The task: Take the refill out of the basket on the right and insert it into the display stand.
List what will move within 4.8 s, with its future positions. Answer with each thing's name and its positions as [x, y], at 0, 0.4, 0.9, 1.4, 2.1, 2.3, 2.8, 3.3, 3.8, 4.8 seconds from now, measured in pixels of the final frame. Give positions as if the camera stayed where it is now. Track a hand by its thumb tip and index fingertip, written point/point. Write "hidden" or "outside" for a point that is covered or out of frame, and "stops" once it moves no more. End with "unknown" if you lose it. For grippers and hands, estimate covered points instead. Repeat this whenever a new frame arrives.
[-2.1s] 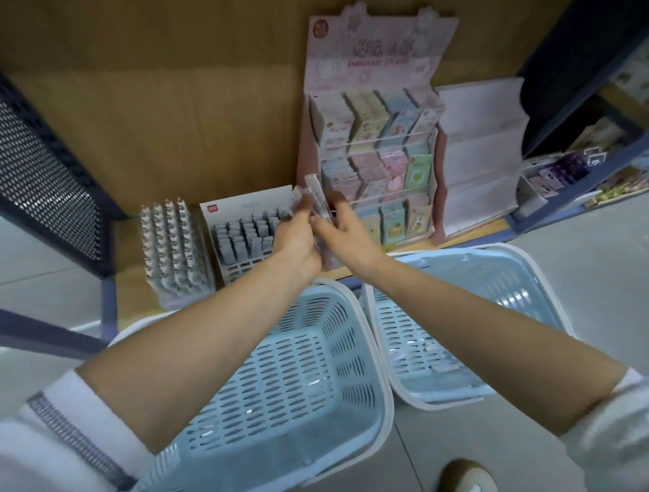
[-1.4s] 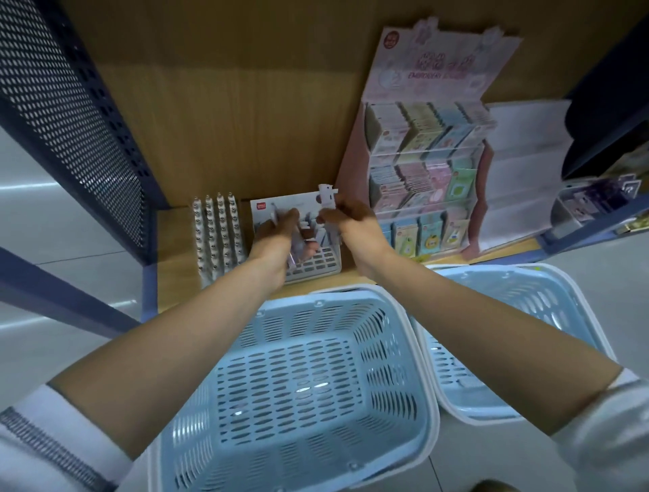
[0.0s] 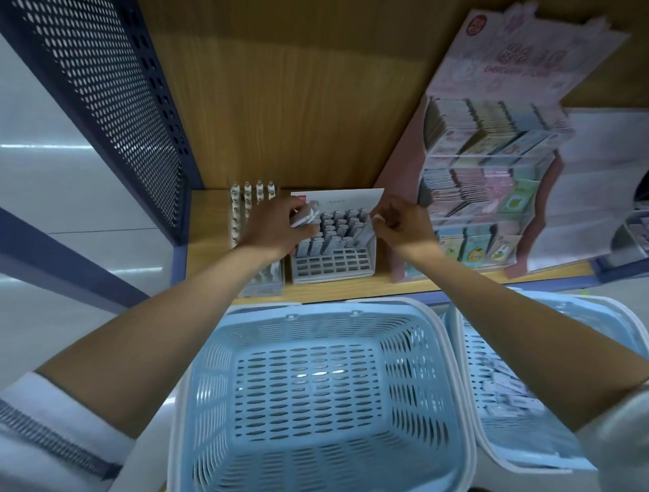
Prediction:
bunch of white refill packs: [305, 215] [309, 218] [309, 218] [311, 217] [312, 220] [316, 217] [336, 221] [333, 217] [323, 228] [328, 227]
slim white refill pack: [366, 231] [352, 240] [349, 237] [345, 239] [346, 238] hidden hidden hidden hidden hidden
slim white refill pack: hidden hidden hidden hidden hidden hidden [355, 224] [378, 224] [361, 234] [362, 239]
left hand: [319, 224]/[311, 213] [322, 225]/[315, 211] [320, 227]/[317, 217] [319, 228]/[321, 216] [321, 233]/[321, 215] [327, 231]/[324, 216] [353, 228]/[348, 225] [335, 219]/[325, 228] [334, 232]/[329, 214] [337, 234]/[333, 219]
right hand: [375, 219]/[373, 219] [356, 239]/[353, 237] [352, 231]/[348, 228] [352, 235]/[346, 229] [344, 240]/[344, 235] [347, 220]/[348, 218] [364, 215]/[362, 207] [389, 213]/[388, 208] [366, 231]/[360, 228] [360, 220]/[364, 216]

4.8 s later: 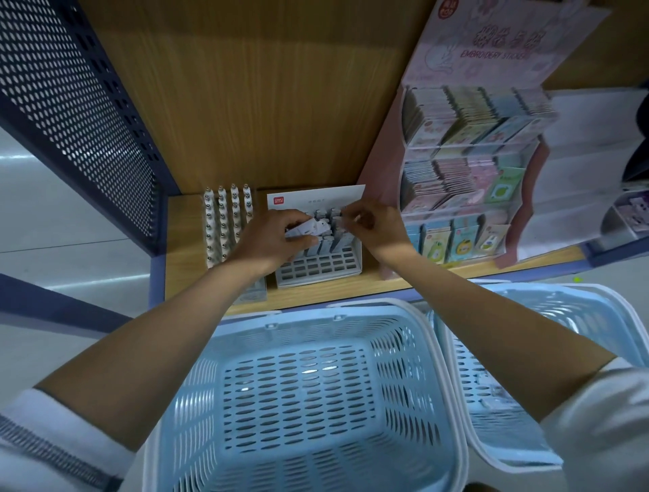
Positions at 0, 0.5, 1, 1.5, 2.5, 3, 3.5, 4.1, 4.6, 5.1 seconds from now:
slim white refill pack: hidden [341, 220] [352, 221] [358, 237] [352, 239] [350, 239] [348, 241] hidden hidden hidden
slim white refill pack: hidden hidden hidden hidden hidden hidden hidden [333, 215] [354, 240] [357, 244]
left hand: [317, 236]/[313, 219] [328, 228]/[327, 222] [332, 225]/[328, 223] [313, 233]/[313, 218] [309, 236]/[311, 219] [309, 237]/[310, 217] [310, 236]/[311, 217] [323, 240]/[321, 212] [324, 265]/[331, 226] [326, 267]/[330, 227]
right hand: [342, 219]/[345, 214] [354, 221]/[350, 208] [370, 210]/[372, 213] [366, 230]/[366, 230] [353, 236]/[355, 230] [353, 235]/[357, 225] [357, 240]/[339, 225] [351, 212]/[348, 198] [364, 239]/[357, 235] [363, 242]/[360, 236]

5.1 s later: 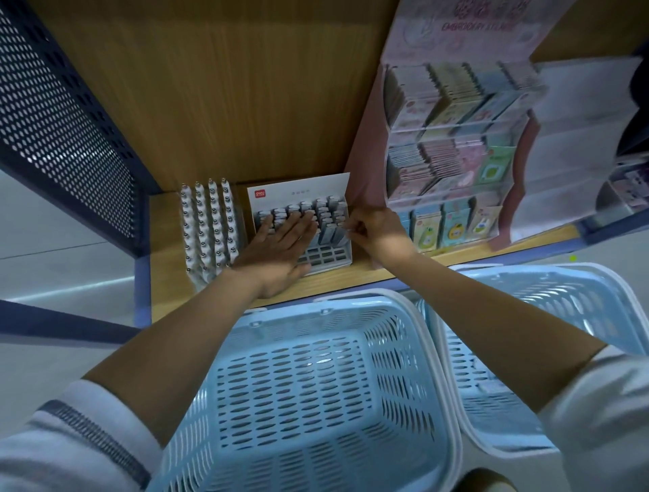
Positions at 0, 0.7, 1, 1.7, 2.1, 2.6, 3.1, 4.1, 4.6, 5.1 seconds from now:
bunch of white refill packs: [489, 380] [489, 380] [489, 380] [489, 380] [488, 374] [490, 382] [492, 382] [502, 353] [551, 260] [386, 233]
left hand: [313, 260]/[316, 218] [313, 259]/[315, 218] [331, 241]/[326, 211] [498, 301]/[506, 261] [497, 300]/[510, 260] [496, 300]/[512, 261] [496, 300]/[512, 260] [496, 301]/[512, 262] [527, 250]/[516, 234] [375, 205]/[406, 214]
right hand: [351, 232]/[348, 226] [346, 232]/[340, 219] [375, 216]/[370, 211] [489, 371]/[476, 334] [498, 387]/[486, 360] [497, 398]/[492, 383] [498, 397]/[486, 382] [493, 351]/[496, 356] [559, 250]/[545, 270] [381, 228]/[393, 243]

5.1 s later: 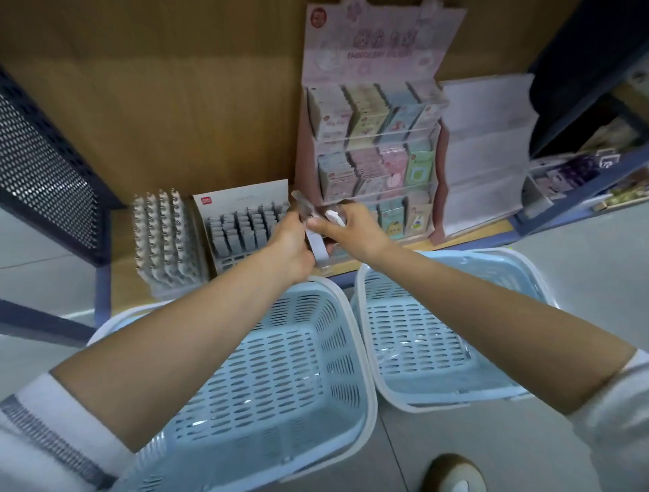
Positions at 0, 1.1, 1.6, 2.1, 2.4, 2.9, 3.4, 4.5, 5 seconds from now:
bunch of white refill packs: [317, 227] [254, 231] [230, 227] [191, 215] [207, 216] [217, 218] [219, 220] [205, 216] [208, 214]
slim white refill pack: hidden hidden [248, 233] [251, 220] [271, 232] [276, 234] [273, 236] hidden hidden
slim white refill pack: hidden hidden hidden hidden hidden hidden hidden [239, 229] [264, 231]
left hand: [302, 202]/[332, 210] [259, 201]/[262, 223] [251, 222]/[241, 234] [207, 224]/[204, 226] [220, 226]/[201, 231] [225, 228]/[213, 224] [227, 229]/[210, 217] [227, 226]/[216, 220] [227, 209]/[219, 217]
right hand: [302, 219]/[319, 235] [263, 186]/[241, 198] [233, 194]/[227, 206] [259, 209]/[253, 207] [275, 228]/[270, 224] [278, 231]/[276, 226] [277, 235]/[275, 229] [254, 229]/[251, 220] [260, 217]/[251, 197]

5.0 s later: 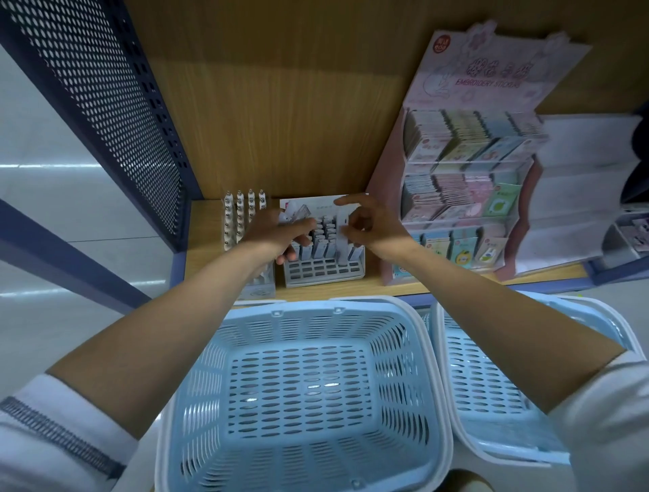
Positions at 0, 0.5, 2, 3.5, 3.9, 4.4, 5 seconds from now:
bunch of white refill packs: [296, 220] [287, 234] [288, 232] [292, 228] [287, 220] [290, 216] [284, 230]
slim white refill pack: hidden hidden hidden [307, 231] [313, 233] [317, 228] [325, 247]
left hand: [315, 218]/[303, 225] [303, 225]/[297, 235] [306, 244]/[291, 231] [316, 243]/[304, 240] [312, 232]/[306, 235] [316, 225]/[308, 225] [293, 234]/[298, 238]
right hand: [342, 230]/[337, 209] [346, 241]/[342, 234] [338, 249]/[334, 245] [316, 234]/[312, 227] [321, 235]/[320, 231] [315, 236]/[321, 228] [327, 241]/[328, 238]

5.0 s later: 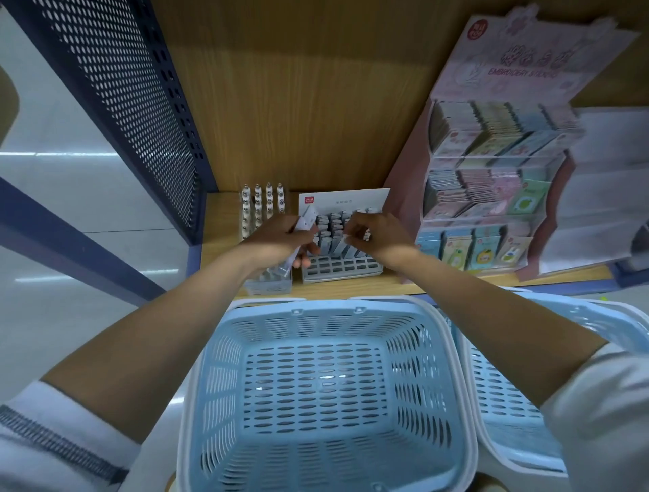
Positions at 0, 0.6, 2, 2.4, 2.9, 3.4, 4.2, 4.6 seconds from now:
bunch of white refill packs: [303, 225] [300, 221] [300, 222] [302, 220] [299, 221] [302, 221] [291, 218] [292, 221]
slim white refill pack: hidden hidden hidden hidden hidden hidden [337, 234] [329, 248]
left hand: [313, 230]/[317, 234] [314, 222]/[307, 237] [309, 233]/[307, 236] [310, 233]/[309, 236] [309, 234]/[307, 236] [313, 236]/[310, 233] [293, 226]/[298, 231] [296, 230]/[300, 227]
right hand: [346, 237]/[347, 234] [344, 238]/[346, 235] [345, 237]/[347, 235] [339, 239]/[340, 236] [343, 252]/[346, 248] [339, 230]/[342, 226] [346, 223]/[343, 222] [331, 237]/[325, 235]

